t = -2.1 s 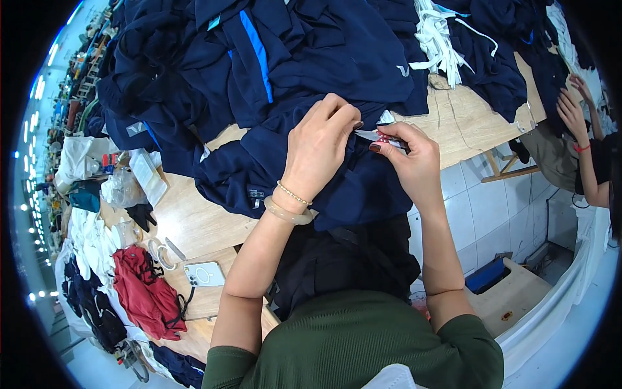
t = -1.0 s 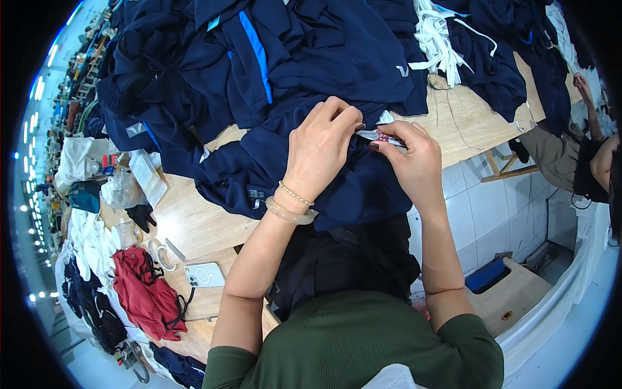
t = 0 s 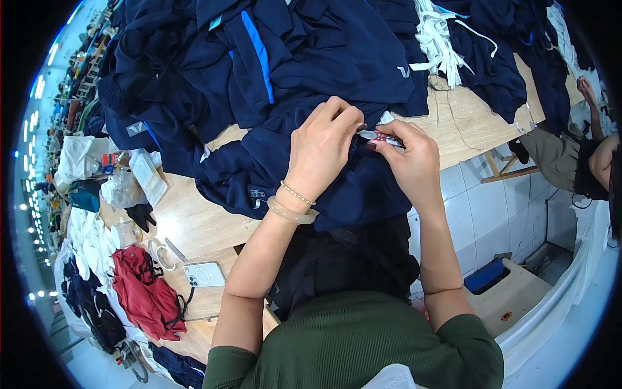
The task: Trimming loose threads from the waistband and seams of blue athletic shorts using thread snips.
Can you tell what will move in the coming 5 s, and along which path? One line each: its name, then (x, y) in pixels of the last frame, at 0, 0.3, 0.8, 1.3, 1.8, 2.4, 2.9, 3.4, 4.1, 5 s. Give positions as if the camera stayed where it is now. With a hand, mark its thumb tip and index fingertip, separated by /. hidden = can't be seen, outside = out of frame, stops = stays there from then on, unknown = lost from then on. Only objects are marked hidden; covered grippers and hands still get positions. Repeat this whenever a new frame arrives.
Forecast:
navy athletic shorts with blue stripe: (326, 180) (326, 180) (330, 177) (310, 166) (310, 166) (304, 159) (305, 163) (301, 154) (310, 168) (295, 159)
red-handled thread snips: (381, 137) (381, 137) (384, 136) (396, 121) (384, 143) (383, 123) (376, 115) (418, 99) hidden (422, 97)
left hand: (353, 123)/(353, 122) (352, 123)/(350, 122) (341, 124)/(352, 117) (259, 100)/(265, 94) (182, 223)/(189, 227) (210, 179)/(220, 172) (208, 182)/(215, 162) (174, 192)/(184, 177) (166, 196)/(187, 180) (205, 188)/(181, 165)

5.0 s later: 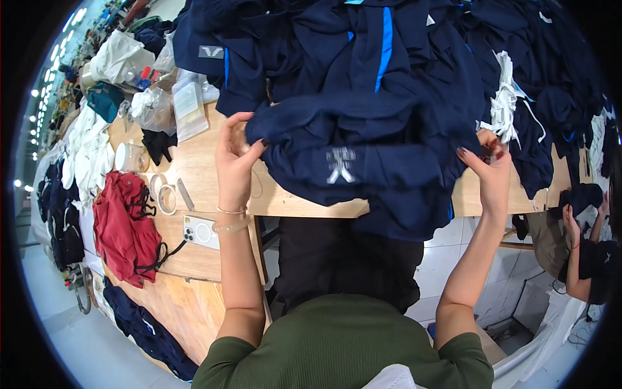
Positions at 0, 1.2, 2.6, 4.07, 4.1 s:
navy athletic shorts with blue stripe: (360, 156) (375, 162) (366, 176) (372, 162) (373, 162)
red-handled thread snips: (489, 153) (435, 199) (398, 155) (502, 191) (489, 194)
left hand: (262, 143)/(247, 109) (349, 140)/(365, 138) (357, 148)/(360, 146) (307, 105)/(317, 98) (306, 104)/(316, 98)
right hand: (465, 150)/(478, 151) (411, 193)/(416, 182) (397, 168)/(410, 148) (479, 175)/(482, 173) (465, 180)/(471, 177)

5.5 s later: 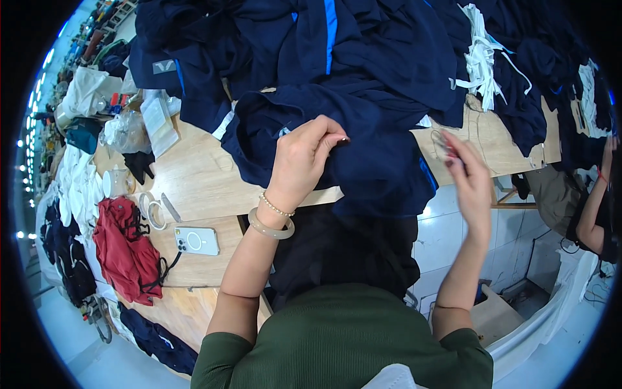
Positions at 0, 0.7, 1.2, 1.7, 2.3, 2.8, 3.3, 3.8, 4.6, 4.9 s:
navy athletic shorts with blue stripe: (350, 154) (338, 159) (318, 143) (318, 143) (303, 156) (371, 132) (370, 146) (206, 155) (299, 151) (313, 155)
red-handled thread snips: (446, 147) (374, 141) (439, 118) (346, 130) (422, 103) (485, 59) (437, 148) (439, 137) (444, 114) (441, 109)
left hand: (339, 135)/(337, 136) (338, 128)/(338, 132) (232, 112)/(241, 109) (251, 140)/(247, 137) (347, 212)/(345, 206) (293, 147)/(292, 133) (286, 134)/(288, 129) unknown
right hand: (446, 163)/(444, 138) (372, 149)/(382, 139) (424, 122)/(425, 114) (328, 135)/(303, 133) (437, 85)/(417, 52) (481, 47)/(463, 31) (434, 150)/(420, 126) unknown

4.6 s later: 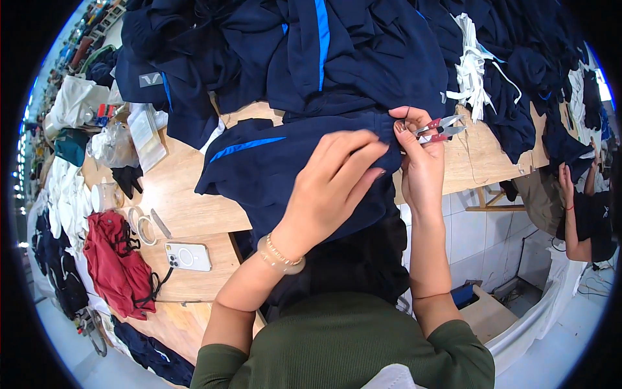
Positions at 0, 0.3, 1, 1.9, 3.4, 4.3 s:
navy athletic shorts with blue stripe: (292, 175) (306, 179) (299, 180) hidden (298, 180) (303, 182)
red-handled thread snips: (434, 130) (431, 124) (408, 130) (379, 146) (418, 135) (371, 133)
left hand: (372, 169)/(381, 147) (362, 143)/(359, 127) (344, 121)/(344, 121) unknown
right hand: (397, 125)/(393, 114) (402, 123)/(396, 110) (413, 139)/(415, 131) (378, 156)/(393, 152) (400, 138)/(402, 143) (378, 137)/(386, 132)

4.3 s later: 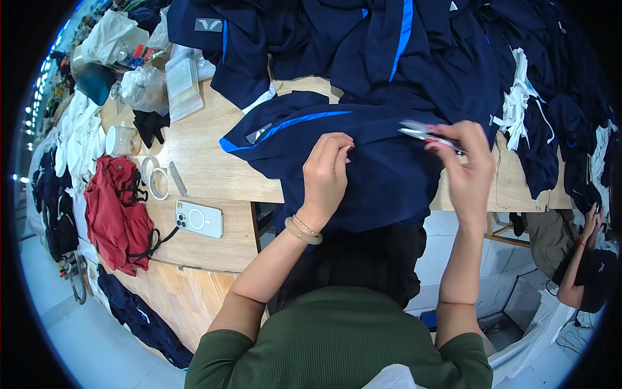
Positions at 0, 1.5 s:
red-handled thread snips: (431, 135) (415, 116)
left hand: (345, 145)/(349, 144) (356, 106)/(356, 104)
right hand: (436, 141)/(445, 138) (414, 120)/(418, 115)

